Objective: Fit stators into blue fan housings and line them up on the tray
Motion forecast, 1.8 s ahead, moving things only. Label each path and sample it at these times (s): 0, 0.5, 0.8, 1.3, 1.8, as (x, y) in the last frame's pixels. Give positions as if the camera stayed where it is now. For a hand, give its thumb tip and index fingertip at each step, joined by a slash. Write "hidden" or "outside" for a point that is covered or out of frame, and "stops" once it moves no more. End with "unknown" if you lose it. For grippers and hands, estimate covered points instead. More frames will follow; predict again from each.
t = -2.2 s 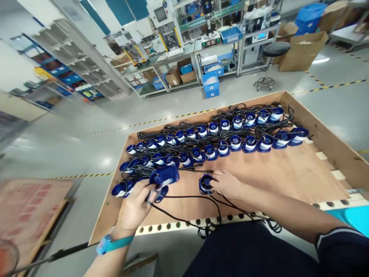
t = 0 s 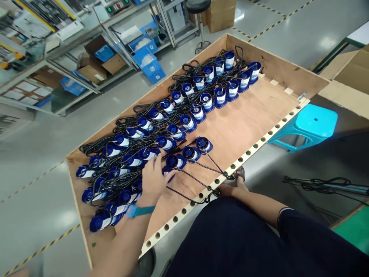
left hand: (174, 169)/(161, 154) (176, 181)/(157, 172) (165, 179)/(159, 170) (177, 180)/(152, 176) (178, 162)/(172, 156)

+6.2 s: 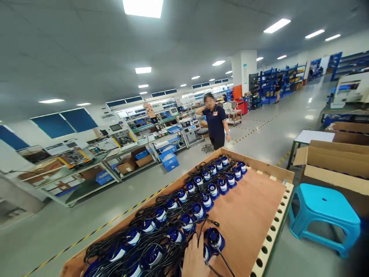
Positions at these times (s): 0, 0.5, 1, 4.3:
left hand: (206, 256)/(201, 235) (207, 252)/(204, 233) (211, 252)/(200, 235) (183, 249)/(156, 241)

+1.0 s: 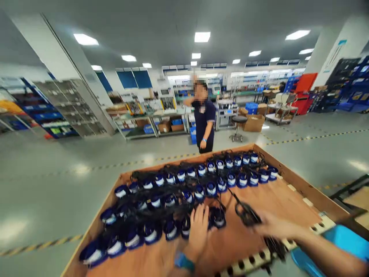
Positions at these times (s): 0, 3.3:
left hand: (212, 225)/(208, 208) (197, 212)/(179, 194)

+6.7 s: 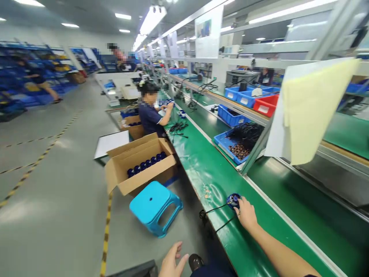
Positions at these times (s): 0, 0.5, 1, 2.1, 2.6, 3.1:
blue fan housing with black cord: (234, 202) (213, 205) outside hidden hidden hidden
left hand: (185, 254)/(182, 245) (192, 251)/(186, 234) outside unknown
right hand: (236, 206)/(236, 201) (217, 211)/(220, 212) outside unknown

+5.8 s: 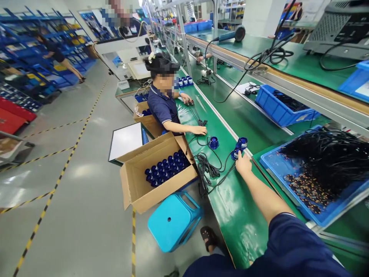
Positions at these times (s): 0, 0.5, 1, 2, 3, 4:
blue fan housing with black cord: (236, 154) (237, 168) (236, 181) outside hidden hidden
right hand: (238, 160)/(240, 151) (242, 173)/(242, 170) (241, 188)/(242, 188) unknown

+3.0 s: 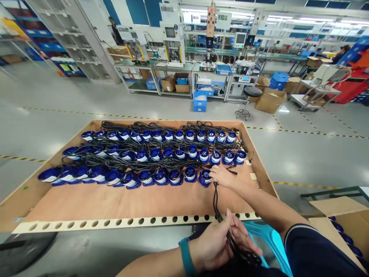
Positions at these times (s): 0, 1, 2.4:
blue fan housing with black cord: (205, 178) (221, 177) (221, 177)
left hand: (230, 208)/(245, 234) (218, 179)/(231, 197) (203, 181)/(197, 167)
right hand: (210, 179)/(210, 178) (242, 220)/(240, 223) (222, 145)/(218, 139)

